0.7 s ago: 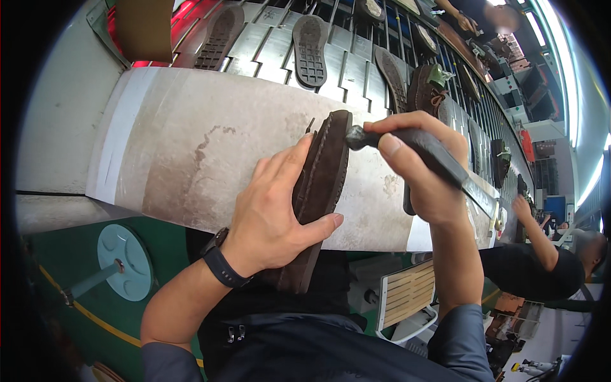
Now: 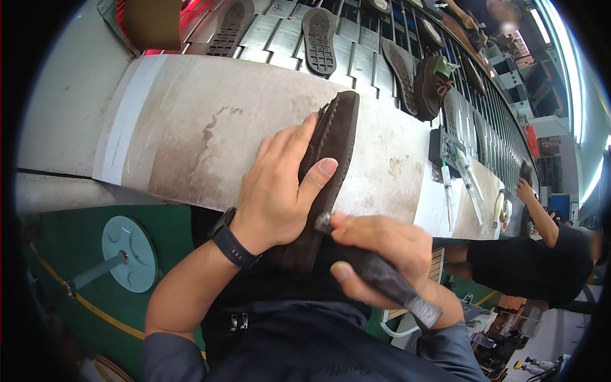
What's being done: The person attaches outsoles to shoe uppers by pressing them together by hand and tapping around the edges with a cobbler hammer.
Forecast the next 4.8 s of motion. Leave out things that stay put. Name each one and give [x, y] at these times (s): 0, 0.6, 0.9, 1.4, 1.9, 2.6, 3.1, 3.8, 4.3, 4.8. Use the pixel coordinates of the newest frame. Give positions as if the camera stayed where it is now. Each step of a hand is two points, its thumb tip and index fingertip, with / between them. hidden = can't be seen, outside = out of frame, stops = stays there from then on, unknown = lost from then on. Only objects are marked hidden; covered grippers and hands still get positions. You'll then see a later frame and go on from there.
brown suede shoe with green tag: [325, 177] [323, 174] [325, 175] [321, 163] [394, 187] [334, 212] [321, 202] [330, 196] [323, 194] [320, 195]
cobbler hammer: [377, 270] [396, 237] [402, 293] [399, 194] [427, 215] [421, 285] [403, 279] [426, 276] [423, 230] [408, 156]
left hand: [334, 162]/[310, 113] [328, 149]/[300, 115] [333, 150]/[304, 115] [341, 152]/[302, 96] [400, 218]/[449, 133] [359, 263]/[370, 253] [347, 247]/[334, 228] [347, 244]/[345, 228] [352, 244]/[336, 223] [349, 247]/[334, 225]
right hand: [335, 257]/[343, 230] [350, 239]/[352, 216] [395, 312]/[405, 280] [389, 183]/[385, 177] [433, 211]/[423, 192] [412, 308]/[412, 278] [389, 280]/[395, 259] [401, 277]/[408, 253] [397, 225]/[387, 217] [418, 112]/[397, 121]

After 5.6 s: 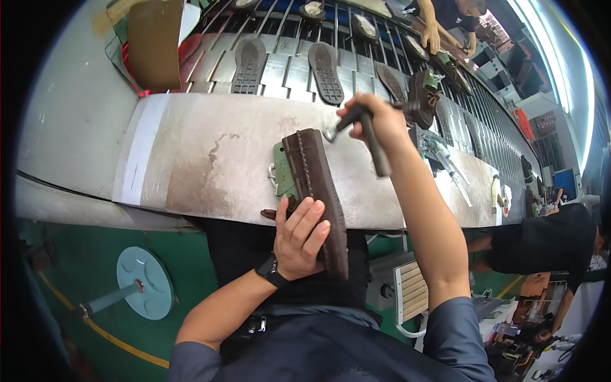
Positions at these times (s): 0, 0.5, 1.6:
brown suede shoe with green tag: [315, 196] [248, 161] [289, 64]
cobbler hammer: [363, 124] [361, 156] [336, 176]
left hand: [334, 238]/[325, 220] [244, 207]/[205, 156] [296, 132]/[298, 103]
right hand: [358, 95]/[348, 102] [369, 180]/[371, 158] [442, 130]/[452, 126]

